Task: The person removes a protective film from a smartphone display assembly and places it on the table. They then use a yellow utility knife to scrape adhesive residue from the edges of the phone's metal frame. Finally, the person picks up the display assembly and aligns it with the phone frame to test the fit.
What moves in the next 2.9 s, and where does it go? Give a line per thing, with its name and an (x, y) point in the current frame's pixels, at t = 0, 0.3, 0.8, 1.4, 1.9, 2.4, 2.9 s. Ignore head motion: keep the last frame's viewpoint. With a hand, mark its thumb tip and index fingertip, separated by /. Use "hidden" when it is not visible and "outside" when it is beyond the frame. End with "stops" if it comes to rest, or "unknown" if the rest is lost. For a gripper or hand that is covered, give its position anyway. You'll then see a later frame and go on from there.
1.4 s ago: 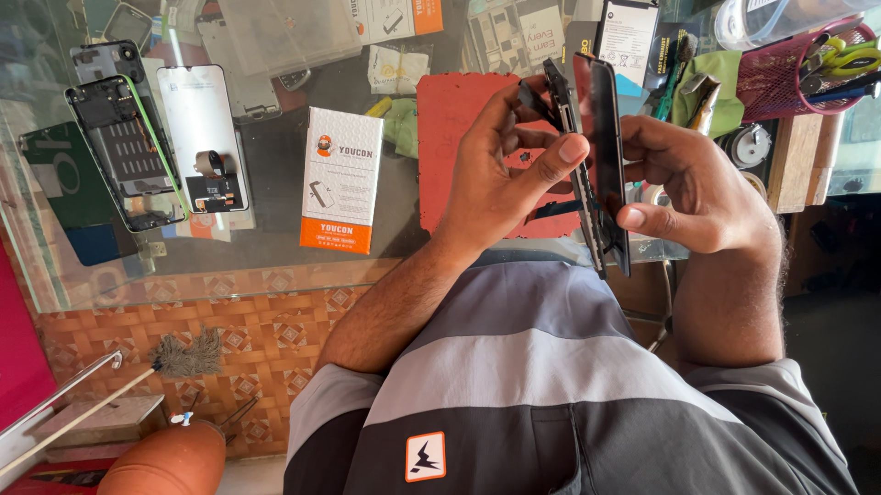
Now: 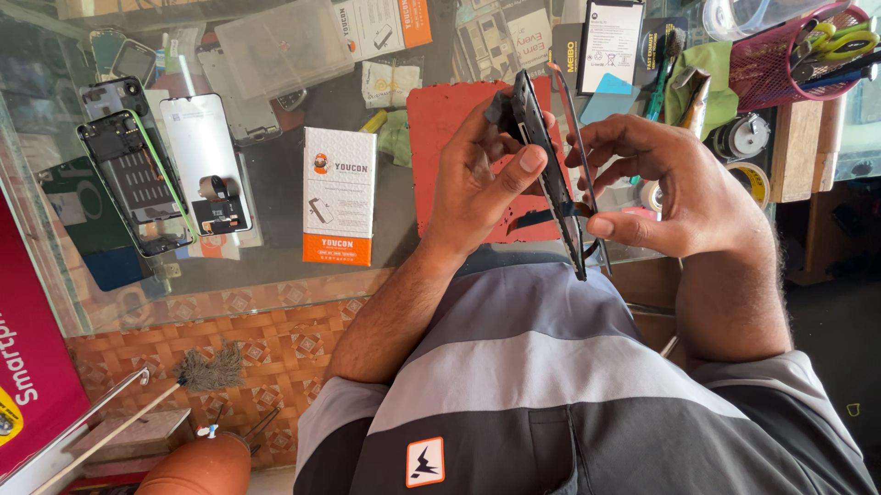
smartphone metal frame: (549, 172) (543, 170) (515, 168) (476, 153) (474, 153) (473, 140) (473, 140)
silver-backed display assembly with flex cable: (578, 165) (583, 162) (591, 150) (665, 105) (650, 124) (588, 153) (586, 152)
left hand: (539, 155)/(530, 99) (529, 152)/(524, 108) (494, 143)/(499, 111) (438, 117)/(472, 121) (463, 115)/(443, 138) (586, 216)/(575, 171) (574, 227)/(588, 200)
right hand: (600, 230)/(578, 143) (595, 224)/(582, 136) (597, 201)/(593, 125) (725, 145)/(619, 93) (704, 178)/(619, 108) (643, 193)/(588, 170) (641, 191)/(598, 201)

